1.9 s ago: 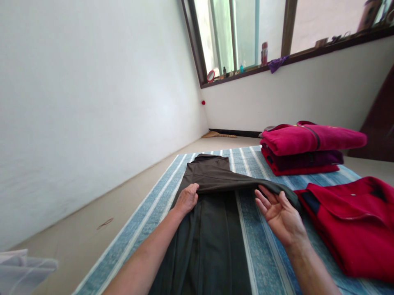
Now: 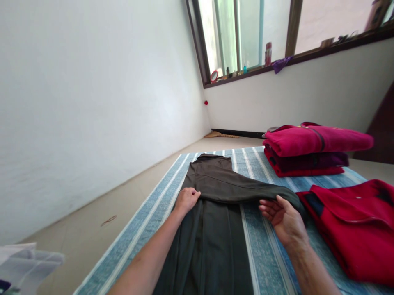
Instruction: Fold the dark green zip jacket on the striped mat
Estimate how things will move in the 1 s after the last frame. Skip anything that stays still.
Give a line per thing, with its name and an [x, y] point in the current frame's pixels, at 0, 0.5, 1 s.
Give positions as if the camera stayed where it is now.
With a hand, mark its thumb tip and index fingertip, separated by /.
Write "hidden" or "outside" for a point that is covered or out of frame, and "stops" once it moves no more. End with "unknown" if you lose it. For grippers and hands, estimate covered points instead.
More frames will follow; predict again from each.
left hand: [199, 192]/[197, 198] [200, 195]/[202, 189] [206, 182]/[204, 179]
right hand: [274, 198]/[268, 199] [283, 194]/[274, 198] [277, 196]/[276, 200]

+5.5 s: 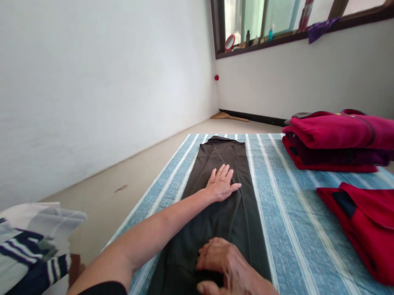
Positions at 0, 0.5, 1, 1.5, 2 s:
dark green zip jacket: [219, 206] [219, 230] stops
left hand: [240, 184]/[233, 171] [238, 205]/[234, 189] [214, 263]/[206, 231] [212, 272]/[201, 234] [214, 277]/[200, 234]
right hand: outside/[195, 280] [220, 247]/[215, 248] [226, 227]/[225, 206] [224, 220]/[232, 200] [207, 228]/[216, 201]

